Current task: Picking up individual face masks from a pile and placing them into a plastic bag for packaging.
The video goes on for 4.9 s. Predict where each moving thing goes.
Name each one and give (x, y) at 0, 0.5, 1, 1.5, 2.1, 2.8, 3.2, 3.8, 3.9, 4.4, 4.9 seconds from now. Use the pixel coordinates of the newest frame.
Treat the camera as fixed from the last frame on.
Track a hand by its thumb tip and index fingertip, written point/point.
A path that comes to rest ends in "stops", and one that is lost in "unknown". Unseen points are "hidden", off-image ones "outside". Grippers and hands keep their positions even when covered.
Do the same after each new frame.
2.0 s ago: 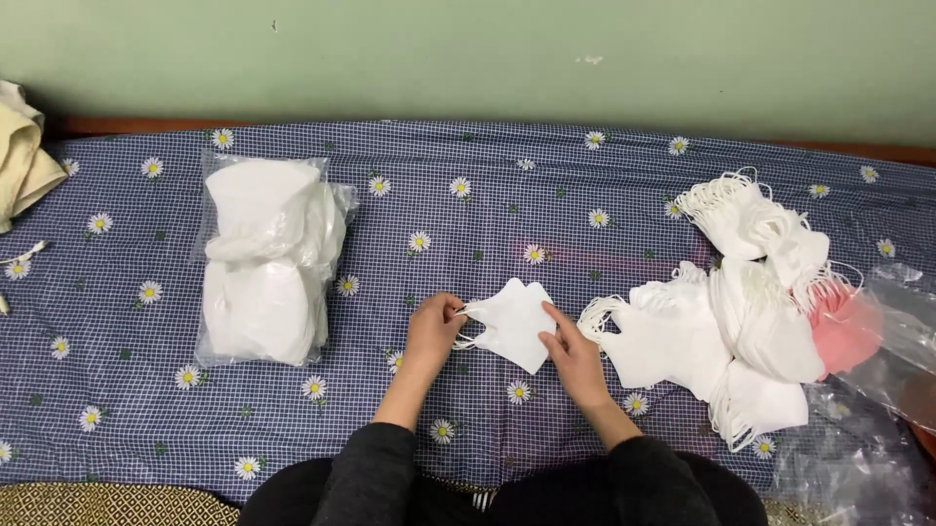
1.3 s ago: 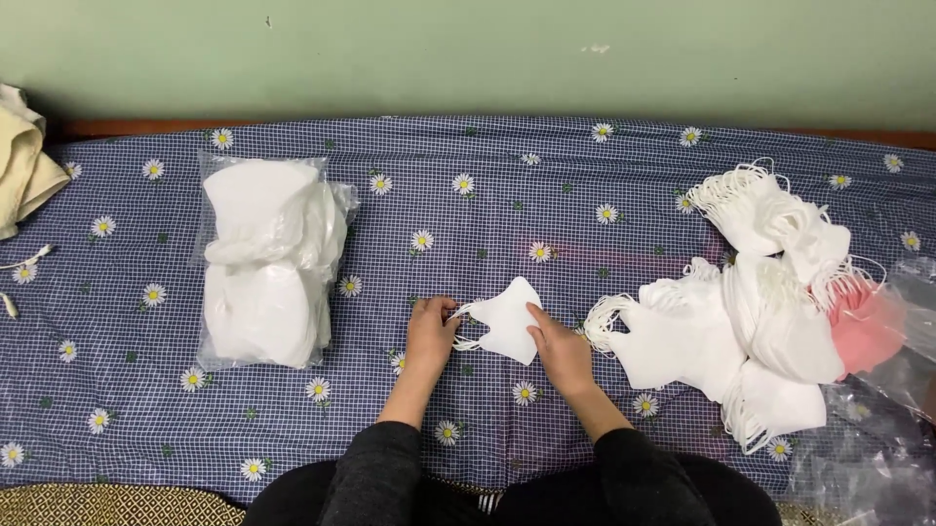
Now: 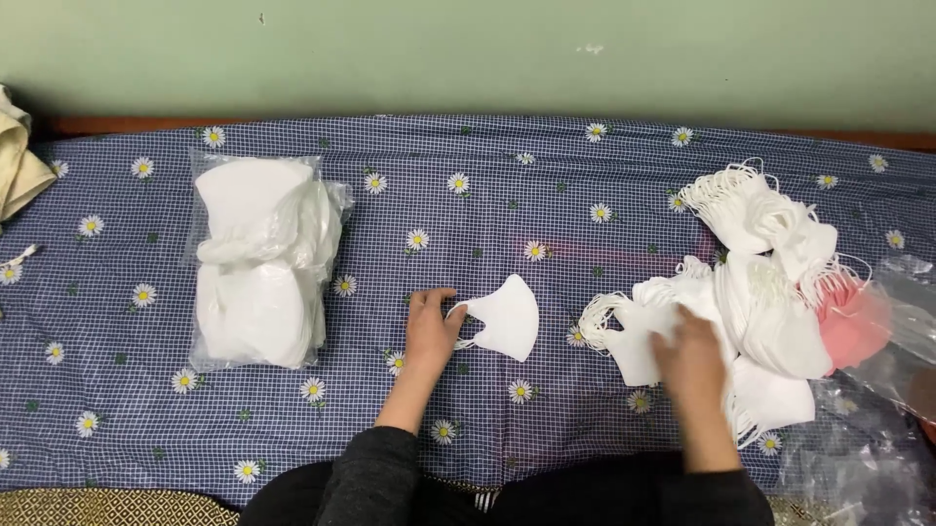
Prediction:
white face mask: (641, 342) (643, 344) (643, 343) (642, 342) (639, 340) (633, 348) (544, 344) (511, 318) stops
left hand: (466, 312)/(454, 298) (466, 314)/(459, 299) (472, 316)/(466, 298) (475, 317)/(470, 299) (477, 319)/(472, 300) (509, 334)/(508, 302) (518, 343)/(516, 339) (465, 312)/(461, 300) (466, 313)/(461, 299) (454, 318)/(454, 299) (467, 307)/(456, 285)
right hand: (655, 334)/(678, 308) (669, 344)/(697, 332) (670, 342)/(690, 329) (671, 336)/(689, 328) (651, 340)/(686, 324) (662, 343)/(653, 336) (562, 351)/(566, 324) (537, 334)/(535, 302) (535, 335)/(533, 303) (532, 332)/(530, 301) (640, 327)/(654, 306)

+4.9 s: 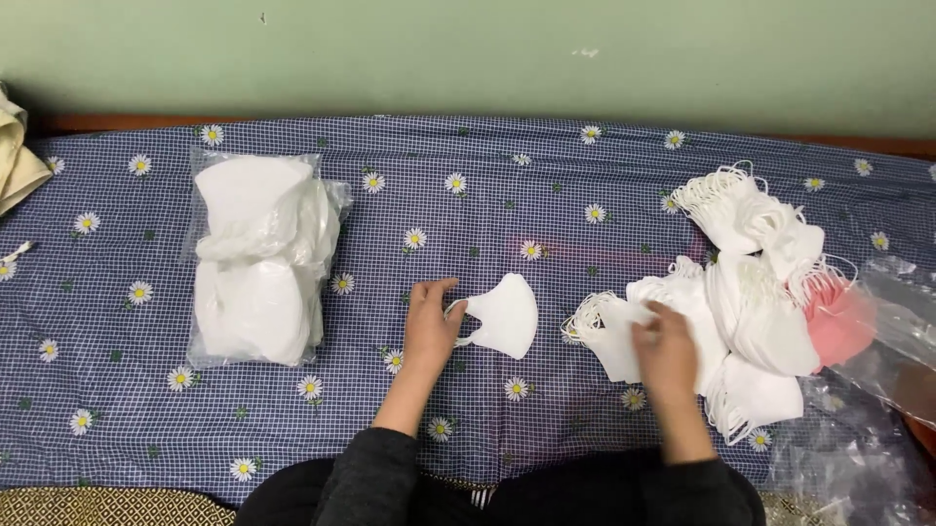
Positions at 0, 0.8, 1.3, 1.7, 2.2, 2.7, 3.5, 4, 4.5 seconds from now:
white face mask: (624, 338) (637, 335) (544, 345) (509, 320) stops
left hand: (465, 306)/(454, 285) (497, 324)/(496, 298) (508, 339)/(509, 336) (464, 322)/(458, 315) (460, 316)/(450, 304) (459, 316)/(448, 308) (468, 316)/(461, 300) (472, 319)/(466, 303) (474, 322)/(467, 304)
right hand: (634, 327)/(648, 307) (636, 352)/(640, 349) (571, 351)/(581, 317) (535, 321)/(530, 303) (529, 315)/(524, 296) (531, 318)/(525, 294) (660, 343)/(687, 332) (661, 338)/(673, 316) (661, 340)/(666, 321)

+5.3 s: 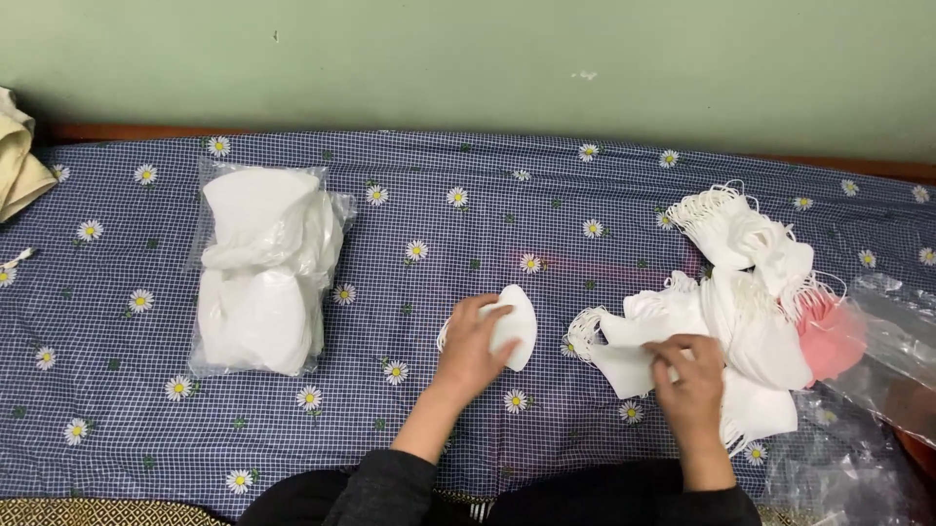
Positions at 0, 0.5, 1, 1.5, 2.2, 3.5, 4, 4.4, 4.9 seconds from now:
white face mask: (627, 355) (531, 379) (504, 326) stops
left hand: (513, 342)/(508, 308) (520, 367)/(520, 357) (459, 326)/(454, 315) (456, 326)/(448, 314) (464, 325)/(441, 306) (476, 310)/(454, 298) (476, 314)/(456, 299) (471, 314)/(455, 299) (485, 353)/(479, 326)
right hand: (655, 355)/(646, 350) (555, 372)/(559, 381) (531, 327)/(532, 301) (525, 323)/(518, 304) (627, 203)/(609, 188) unknown

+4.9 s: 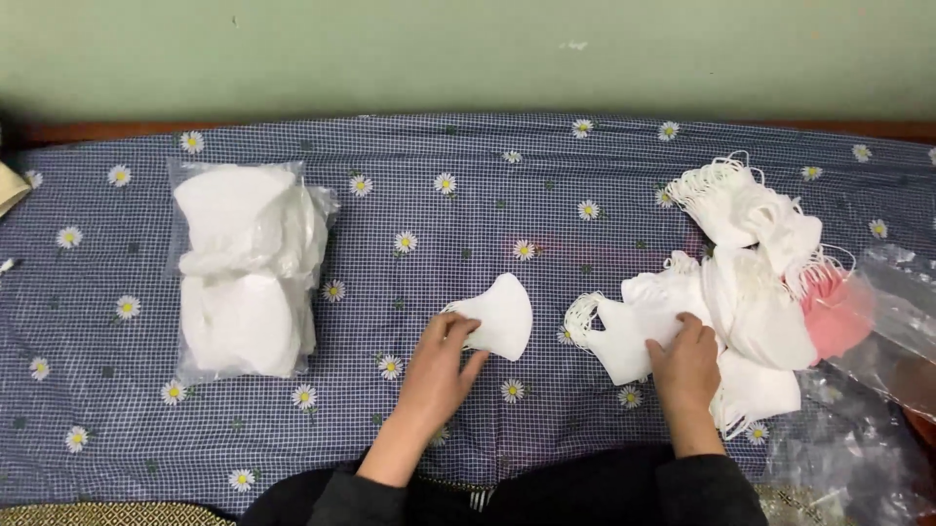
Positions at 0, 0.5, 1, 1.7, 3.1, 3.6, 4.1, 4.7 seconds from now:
white face mask: (629, 342) (632, 341) (628, 336) (492, 324) stops
white face mask: hidden hidden hidden (619, 336) (619, 336) (618, 339) (616, 340) (540, 379)
left hand: (483, 355)/(477, 326) (490, 357)/(488, 327) (491, 359)/(490, 330) (456, 328)/(452, 313) (465, 333)/(454, 302) (491, 376)/(482, 338) (494, 370)/(487, 336) (510, 373)/(504, 356)
right hand: (653, 343)/(683, 322) (656, 343)/(676, 316) (654, 342)/(653, 335) (523, 334)/(527, 311) (640, 340)/(665, 319) (639, 336)/(667, 319) (640, 332)/(645, 326) (557, 355)/(569, 329)

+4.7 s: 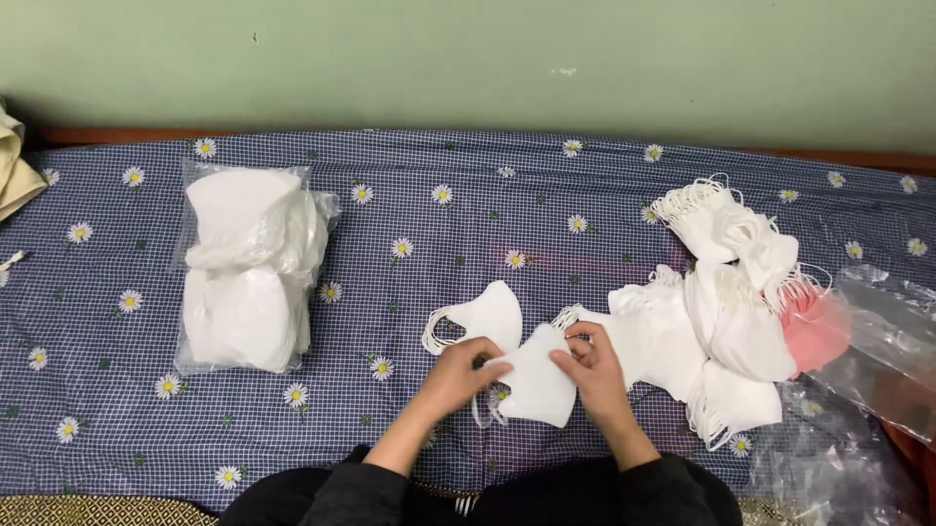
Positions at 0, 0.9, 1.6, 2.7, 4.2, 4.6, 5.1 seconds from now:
white face mask: (537, 377) (493, 322) (492, 322) (491, 321) (491, 321) hidden hidden
white face mask: (623, 346) (623, 346) (623, 346) (612, 348) (532, 370) (504, 333) (491, 320)
left hand: (508, 370)/(503, 355) (443, 323)/(437, 312) (443, 330)/(436, 312) (460, 328)/(453, 308) (508, 373)/(507, 367) (456, 327)/(452, 321) (449, 325)/(441, 312)
right hand: (554, 356)/(565, 332) (524, 338)/(518, 316) (520, 339)/(515, 314) (636, 342)/(647, 342) (554, 372)/(552, 344) (536, 340)/(546, 304) (519, 327)/(518, 300)

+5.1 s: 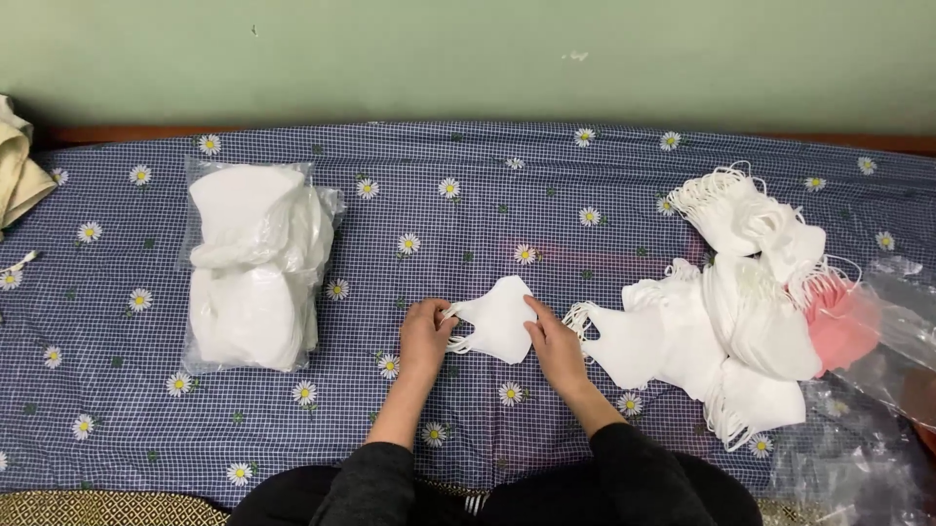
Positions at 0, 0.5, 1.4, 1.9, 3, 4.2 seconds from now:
left hand: (456, 323)/(448, 310) (443, 330)/(443, 310) (457, 327)/(453, 296) (463, 324)/(455, 294) (477, 324)/(479, 299) (481, 326)/(479, 298)
right hand: (528, 325)/(527, 297) (523, 329)/(522, 300) (540, 324)/(551, 298) (649, 343)/(671, 334) (665, 333)/(660, 303) (661, 325)/(653, 299)

